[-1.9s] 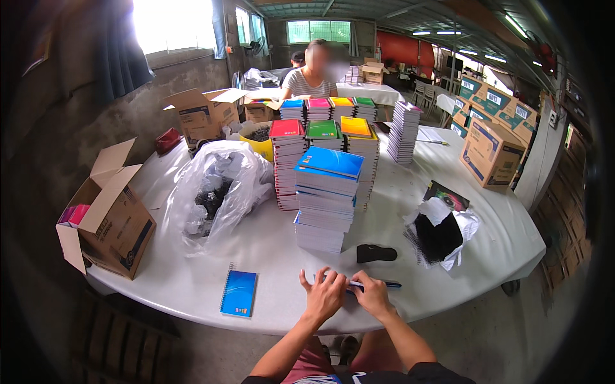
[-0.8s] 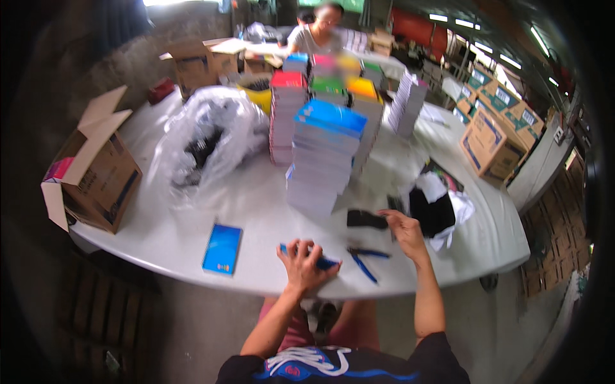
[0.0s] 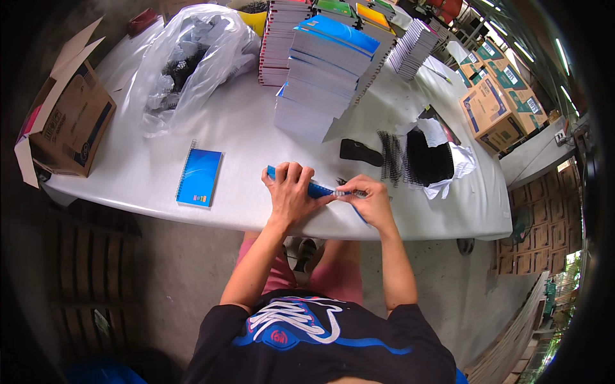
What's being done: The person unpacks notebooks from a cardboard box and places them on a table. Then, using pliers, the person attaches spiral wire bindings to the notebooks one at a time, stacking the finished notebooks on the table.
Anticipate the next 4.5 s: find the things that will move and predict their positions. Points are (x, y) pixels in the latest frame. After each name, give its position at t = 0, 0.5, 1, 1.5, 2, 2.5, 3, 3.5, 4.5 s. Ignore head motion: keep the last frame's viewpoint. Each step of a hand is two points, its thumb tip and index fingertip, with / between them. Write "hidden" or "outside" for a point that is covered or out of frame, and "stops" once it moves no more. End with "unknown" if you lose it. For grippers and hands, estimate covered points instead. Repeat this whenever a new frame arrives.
small blue notebook: (301, 183) (300, 184) (302, 187) (307, 192) (308, 195) (300, 187) (316, 199) (307, 190) (280, 165)
blue-handled pliers: (356, 201) (356, 201) (356, 201) (356, 201) (356, 201) (356, 201) (356, 201) (356, 201) (301, 213)
black rubber pad: (361, 153) (361, 153) (361, 153) (364, 150) (373, 197) (328, 200) (321, 178) (339, 152) (339, 152)
black spiral wire coil: (350, 194) (351, 197) (348, 199) (349, 212) (345, 207) (342, 215) (325, 196) (312, 180) (288, 161)
left hand: (333, 197)/(310, 175) (332, 197)/(310, 176) (329, 202)/(310, 180) (327, 202)/(303, 182) (327, 205)/(303, 184) (321, 201)/(300, 176) (321, 204)/(287, 168) (295, 181)/(278, 171) (278, 183)/(229, 164)
right hand: (339, 201)/(338, 188) (338, 203)/(337, 190) (344, 197)/(342, 188) (367, 168)/(365, 159) (349, 197)/(343, 191) (346, 197)/(337, 188) (335, 191)/(321, 179) (362, 191)/(371, 166) (301, 225)/(290, 202)

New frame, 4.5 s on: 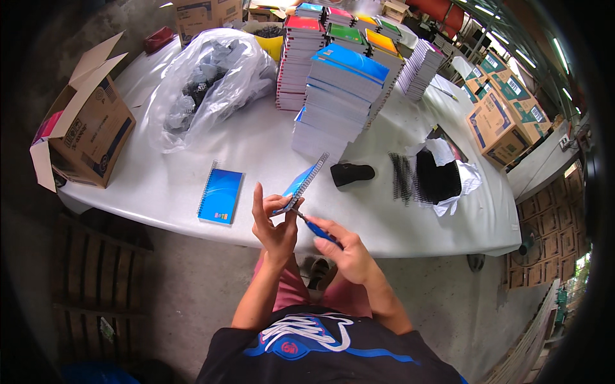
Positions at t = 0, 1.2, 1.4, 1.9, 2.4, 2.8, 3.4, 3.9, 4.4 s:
small blue notebook: (300, 185) (227, 190) (222, 183) (215, 192) stops
small blue notebook: (351, 61) (351, 61) (360, 58) (322, 190) (317, 213) stops
blue-handled pliers: (319, 229) (366, 223) stops
black spiral wire coil: (307, 181) (246, 203) (240, 189) (231, 200) stops
black spiral wire coil: hidden hidden hidden hidden hidden (407, 179) (404, 196) (361, 217) (359, 223)
left hand: (297, 202)/(253, 184) (254, 202)/(230, 176) (240, 197)/(219, 172) (336, 203)/(340, 183) (337, 218)/(332, 214) (344, 225)/(328, 214) (342, 221)/(323, 210) stops
right hand: (319, 240)/(308, 220) (374, 67)/(380, 72) (372, 67)/(387, 58) (335, 195)/(350, 188) (394, 176)/(404, 162) (417, 185)/(415, 171) (402, 182)/(401, 175) (354, 221)/(352, 211) (347, 222)/(345, 215)

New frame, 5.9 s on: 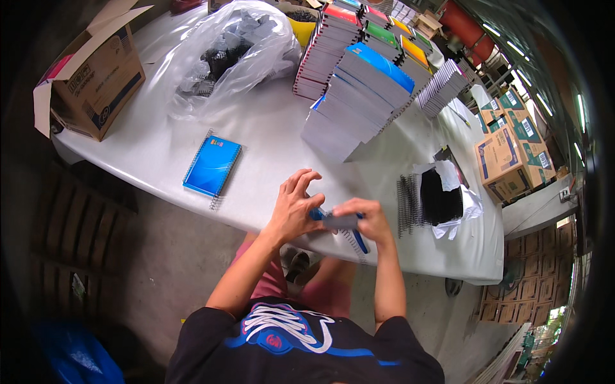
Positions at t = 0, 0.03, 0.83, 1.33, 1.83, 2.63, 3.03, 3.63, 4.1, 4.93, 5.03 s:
small blue notebook: (319, 215) (320, 213) (326, 211) (327, 215) (318, 197) (312, 192) (311, 190) (305, 202) (271, 185) (217, 165) (217, 164)
blue-handled pliers: (358, 235) (358, 235) (358, 235) (358, 235) (372, 222) (334, 220) (329, 223) (332, 222) (372, 228) stops
black rubber pad: (340, 221) (344, 209) (328, 195) (331, 188) (364, 176) stops
black spiral wire coil: (349, 237) (347, 230) (334, 211) (330, 208) (329, 191) (329, 186) (329, 182) (313, 187) (273, 166) (204, 154) (203, 152)
left hand: (334, 229)/(316, 205) (334, 229)/(314, 206) (329, 218)/(305, 175) (329, 216)/(305, 181) (311, 193)/(273, 154) (309, 200)/(277, 160) (306, 197)/(271, 158) (293, 187)/(255, 158) (232, 181)/(207, 159) (203, 192)/(189, 171) (203, 191)/(185, 167)
right hand: (347, 214)/(340, 207) (346, 212)/(339, 206) (334, 199)/(325, 188) (340, 197)/(330, 184) (362, 233)/(377, 219) (323, 234)/(329, 209) (320, 236)/(327, 211) (327, 230)/(332, 212) (299, 193)/(312, 170) (239, 146)/(234, 133) (240, 144)/(237, 128)

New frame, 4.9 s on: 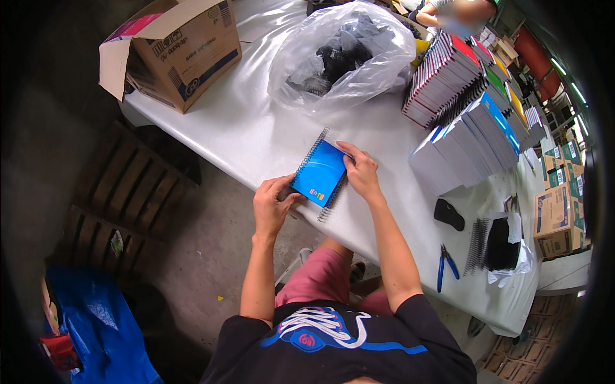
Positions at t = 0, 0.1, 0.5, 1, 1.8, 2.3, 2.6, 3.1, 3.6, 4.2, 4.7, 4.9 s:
small blue notebook: (319, 173) (321, 173) (317, 173) (318, 171) (395, 208) (396, 201) (398, 201) (396, 206) (399, 199) (402, 195) (358, 189) (337, 187)
blue-handled pliers: (446, 264) (446, 264) (446, 264) (442, 260) (423, 239) (424, 238) (417, 238) (425, 229) (416, 228) (406, 255) (423, 242) (432, 247)
black spiral wire coil: (307, 158) (309, 157) (303, 160) (303, 152) (408, 196) (407, 194) (408, 195) (410, 195) (410, 192) (411, 189) (365, 168) (338, 163)
left hand: (300, 197)/(290, 173) (301, 197)/(287, 169) (281, 191)/(267, 172) (303, 183)/(284, 171) (385, 203)/(385, 192) (381, 210)/(394, 197) (385, 210)/(398, 200) (386, 197)/(381, 187) (385, 204)/(388, 192) (378, 209)/(394, 202) (324, 183)/(328, 170) (294, 186)/(290, 169)
right hand: (343, 158)/(339, 143) (347, 158)/(347, 141) (522, 138)/(529, 138) (429, 262)/(448, 249) (400, 244)/(417, 219) (407, 245)/(418, 218) (400, 246)/(410, 227) (407, 240)/(423, 217) (398, 239)/(417, 212) (415, 239)/(385, 258) (415, 247)/(428, 236) (409, 236)/(429, 218)

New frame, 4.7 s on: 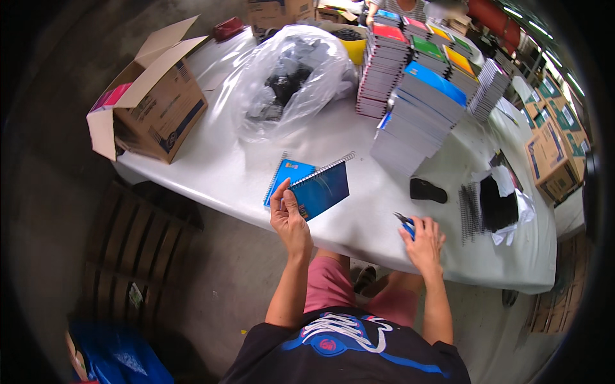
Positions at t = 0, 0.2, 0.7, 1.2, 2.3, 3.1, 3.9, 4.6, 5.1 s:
small blue notebook: (319, 190) (303, 194) (281, 178) (294, 189) (286, 187) stops
small blue notebook: (435, 83) (435, 83) (435, 83) (435, 83) (436, 89) (377, 216) (370, 219) (371, 218) (379, 219)
black spiral wire coil: (321, 170) (298, 173) (268, 163) (279, 179) (270, 179) stops
black spiral wire coil: hidden hidden hidden hidden hidden hidden (472, 208) (426, 223) (424, 228)
left hand: (285, 192)/(288, 181) (264, 202)/(258, 188) (250, 196)/(246, 179) (282, 216)/(270, 198) (278, 223)/(255, 196) (393, 234)/(391, 198) (397, 230)/(381, 205) (401, 223)/(381, 210) (403, 232)/(384, 206)
right hand: (400, 231)/(412, 218) (391, 224)/(407, 201) (296, 155)/(298, 135) (293, 169)/(293, 158) (445, 91)/(454, 95) (389, 223)/(403, 221) (482, 208)/(480, 190) (418, 224)/(418, 213) (417, 225)/(417, 208)

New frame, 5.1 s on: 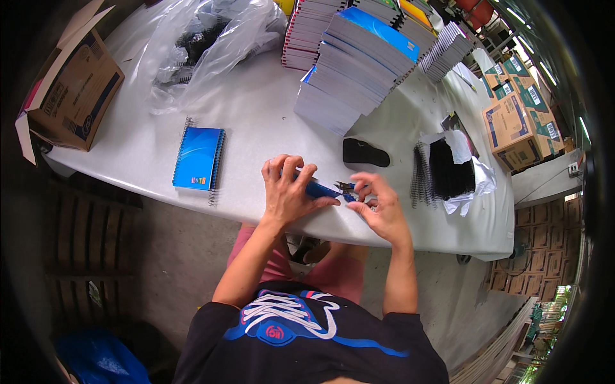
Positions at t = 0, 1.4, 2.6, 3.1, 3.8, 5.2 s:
small blue notebook: (309, 185) (309, 191) (307, 180) (302, 170) (285, 160) (199, 158)
blue-handled pliers: (351, 194) (351, 194) (362, 197) (328, 210) (330, 208) (351, 198)
black rubber pad: (365, 153) (338, 176) (357, 145) stops
black spiral wire coil: (361, 199) (337, 199) (317, 169) (310, 164) (295, 148) (221, 159)
left hand: (337, 202)/(312, 173) (326, 202)/(298, 172) (292, 169)/(276, 152) (299, 177)/(277, 155) (272, 168)/(253, 161) (204, 193)/(175, 167)
right hand: (353, 196)/(353, 176) (339, 184)/(330, 176) (358, 208)/(372, 186) (320, 234)/(324, 202) (325, 224)/(331, 194) (205, 127)/(204, 100)

